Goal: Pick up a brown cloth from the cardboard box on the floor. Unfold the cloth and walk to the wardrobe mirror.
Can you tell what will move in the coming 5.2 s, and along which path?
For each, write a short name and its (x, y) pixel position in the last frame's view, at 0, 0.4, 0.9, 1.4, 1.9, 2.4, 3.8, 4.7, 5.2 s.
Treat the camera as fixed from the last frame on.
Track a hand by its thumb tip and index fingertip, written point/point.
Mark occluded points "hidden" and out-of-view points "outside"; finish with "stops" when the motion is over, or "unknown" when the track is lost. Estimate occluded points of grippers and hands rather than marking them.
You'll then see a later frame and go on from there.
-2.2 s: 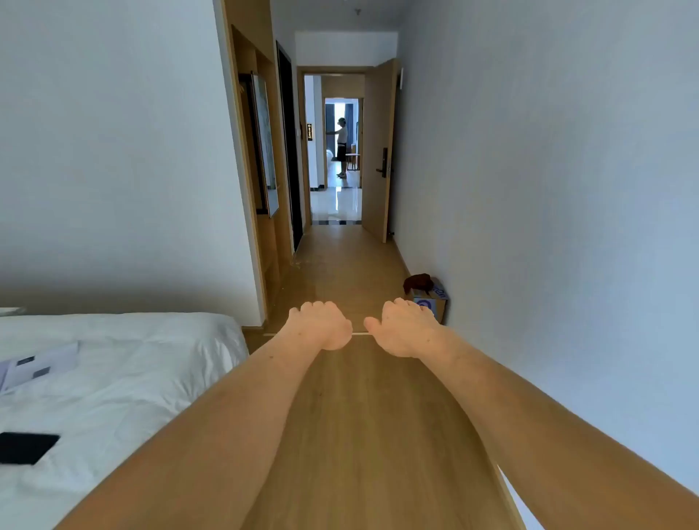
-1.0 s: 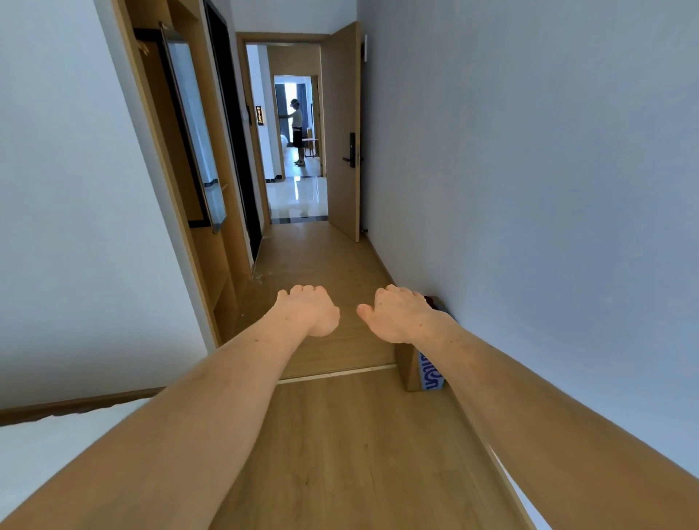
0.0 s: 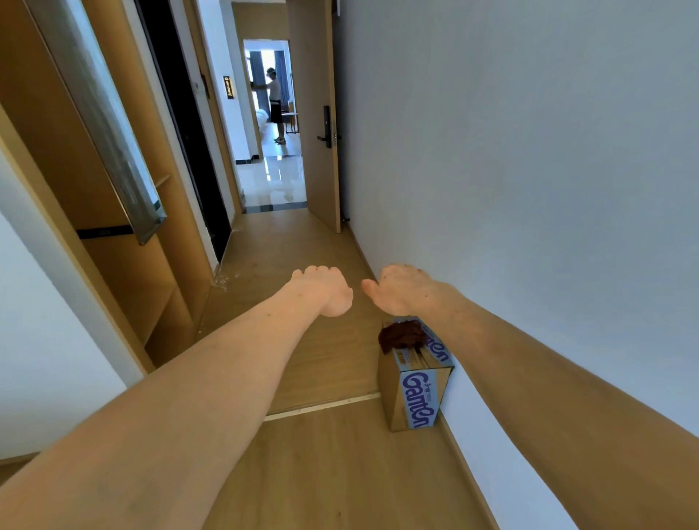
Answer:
brown cloth: (401, 335) (401, 335) (401, 335) (401, 335) (401, 335) (401, 335) (400, 320) (376, 211) (322, 173)
left hand: (346, 285)/(329, 274) (356, 241)/(346, 235) (363, 231)/(361, 227) (389, 235)/(385, 234) (397, 261)/(390, 262) (398, 300)/(394, 300) (396, 315)/(396, 314) (364, 188)/(365, 189) (308, 140)/(302, 141)
right hand: (363, 278)/(381, 288) (372, 235)/(386, 240) (378, 228)/(392, 234) (401, 235)/(410, 243) (402, 265)/(408, 273) (404, 303)/(410, 307) (406, 312)/(406, 310) (385, 185)/(380, 188) (316, 131)/(315, 125)

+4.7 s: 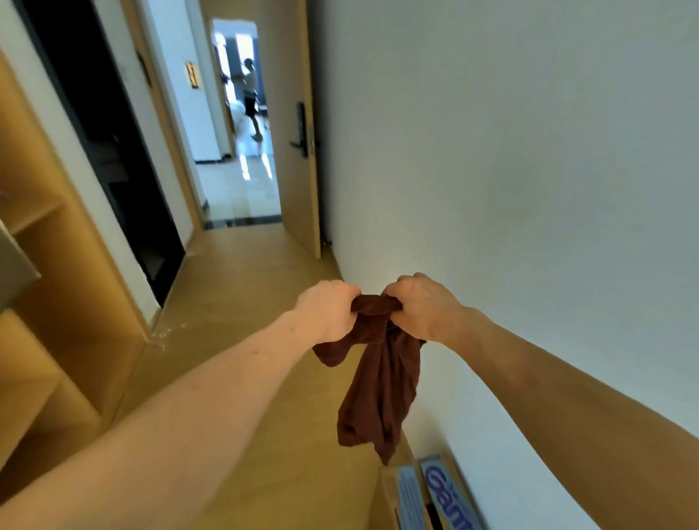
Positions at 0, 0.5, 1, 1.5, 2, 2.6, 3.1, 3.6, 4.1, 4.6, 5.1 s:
brown cloth: (379, 369) (245, 297) (105, 257) outside (61, 194) (79, 187) (28, 178) outside outside outside outside
left hand: (352, 307)/(354, 310) (210, 211)/(191, 215) (71, 179)/(95, 185) outside/(11, 172) outside (7, 106)/outside outside outside outside outside outside
right hand: (398, 305)/(387, 304) (230, 187)/(230, 172) (24, 145)/(62, 112) outside/(0, 170) (42, 72)/(42, 84) (69, 109)/(66, 106) (51, 118)/(54, 119) outside outside outside outside

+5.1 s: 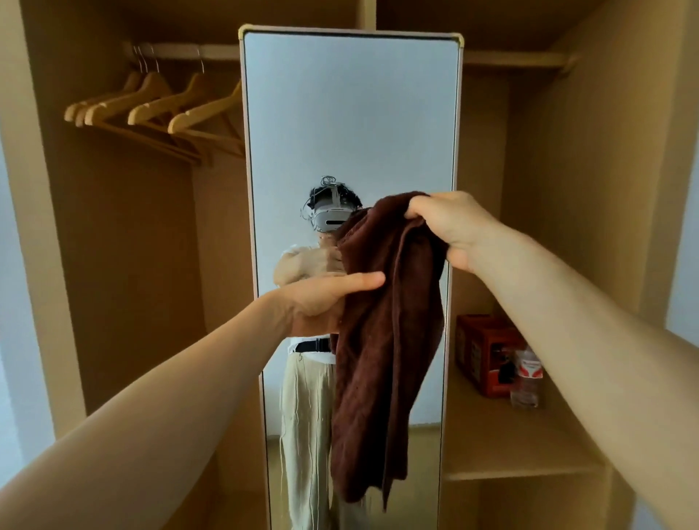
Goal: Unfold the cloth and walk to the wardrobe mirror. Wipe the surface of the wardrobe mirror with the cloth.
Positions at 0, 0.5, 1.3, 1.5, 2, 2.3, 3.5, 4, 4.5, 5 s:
brown cloth: (386, 333) (384, 335) (366, 327) (375, 331) (368, 343) (378, 350) (373, 231) (361, 103) (367, 128) (376, 131)
left hand: (383, 281)/(395, 288) (371, 236)/(373, 239) (348, 219)/(357, 234) (335, 228)/(340, 242) (340, 267)/(341, 250) (356, 304)/(357, 295) (368, 159)/(358, 170) (349, 67)/(347, 34) (353, 134)/(359, 89) (361, 136)/(356, 98)
right hand: (405, 218)/(400, 215) (413, 238)/(370, 270) (363, 259)/(348, 270) (373, 251)/(354, 268) (369, 279)/(386, 289) (381, 280)/(406, 290) (375, 210)/(376, 163) (371, 109)/(353, 54) (354, 160)/(356, 99) (378, 175)/(374, 128)

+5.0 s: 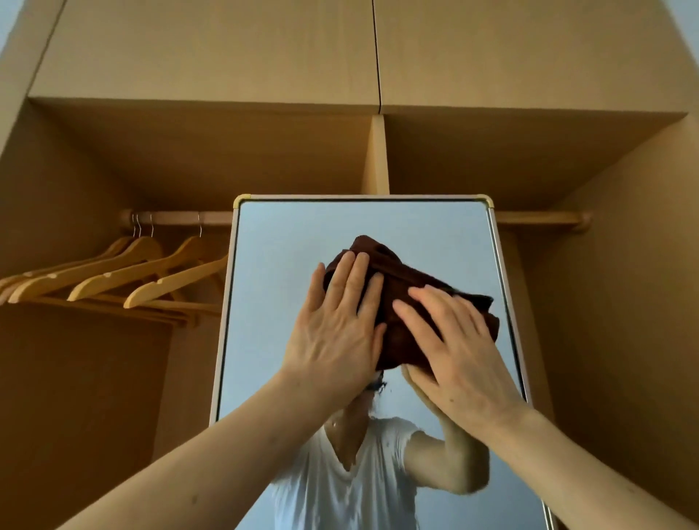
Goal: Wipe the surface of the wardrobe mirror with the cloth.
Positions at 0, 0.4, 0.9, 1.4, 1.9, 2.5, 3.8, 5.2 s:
brown cloth: (403, 304) (416, 278) (419, 275) (415, 239) (443, 234) (447, 231) (390, 252) (344, 258)
left hand: (385, 314)/(374, 264) (429, 317)/(406, 243) (417, 309)/(401, 249) (414, 266)/(399, 210) (447, 258)/(441, 200) (452, 256)/(443, 194) (389, 282)/(371, 224) (346, 285)/(324, 228)
right hand: (407, 360)/(400, 300) (426, 313)/(411, 259) (423, 320)/(410, 259) (417, 274)/(407, 218) (451, 268)/(446, 215) (455, 262)/(447, 205) (398, 280)/(383, 230) (356, 283)/(339, 241)

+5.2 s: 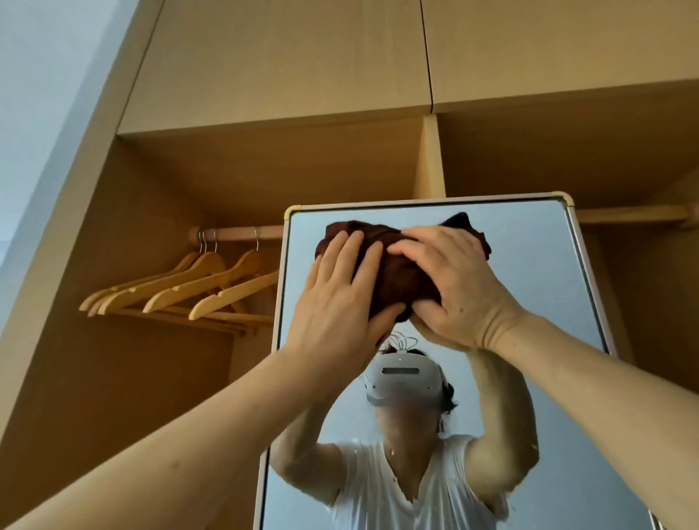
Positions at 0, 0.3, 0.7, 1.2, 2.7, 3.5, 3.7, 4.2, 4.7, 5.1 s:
brown cloth: (399, 268) (394, 279) (400, 240) (445, 298) (515, 243) (553, 347) (569, 410) (516, 354) (491, 253) (497, 372)
left hand: (401, 298)/(377, 236) (399, 313)/(372, 253) (399, 262)/(380, 204) (440, 331)/(426, 279) (514, 259)/(501, 215) (542, 382)/(550, 329) (571, 448)/(574, 392) (500, 388)/(493, 330) (486, 275)/(483, 232) (489, 422)/(495, 359)
right hand: (412, 295)/(393, 250) (408, 307)/(388, 260) (409, 255)/(392, 218) (454, 329)/(434, 278) (525, 267)/(515, 216) (564, 410)/(572, 352) (587, 497)/(589, 420) (515, 410)/(514, 340) (498, 281)/(492, 230) (485, 433)/(492, 364)

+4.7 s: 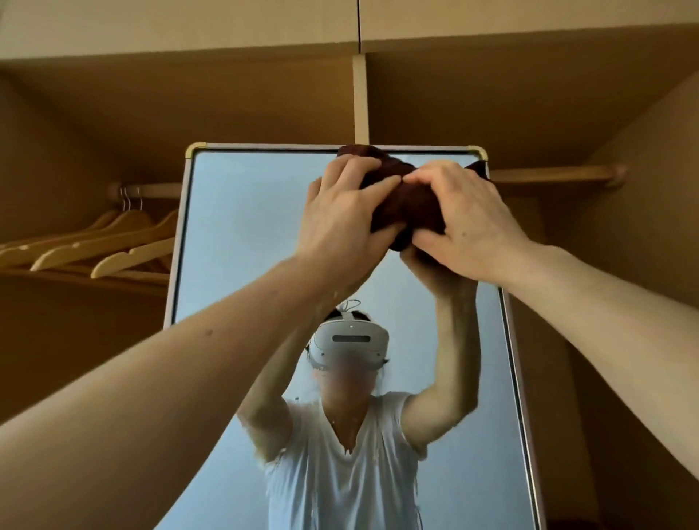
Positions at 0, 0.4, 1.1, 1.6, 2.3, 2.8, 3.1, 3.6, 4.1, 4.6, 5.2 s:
brown cloth: (404, 202) (399, 319) (371, 260) (269, 279) (256, 209) (271, 352) (295, 212) (311, 284) (306, 398) (324, 429) (401, 280)
left hand: (398, 224)/(398, 180) (385, 365)/(398, 306) (191, 224)/(209, 251) (175, 253)/(211, 268) (143, 252)/(208, 274) (172, 252)/(209, 278) (162, 251)/(209, 281) (174, 259)/(203, 282) (187, 270)/(200, 286) (195, 279)/(207, 283) (373, 315)/(366, 234)
right hand: (410, 230)/(406, 177) (385, 376)/(396, 311) (367, 295)/(352, 227) (232, 345)/(214, 278) (208, 240)/(201, 184) (231, 437)/(213, 361) (240, 232)/(251, 182) (278, 328)/(269, 270) (282, 461)/(254, 414) (290, 490)/(273, 429) (373, 332)/(366, 261)

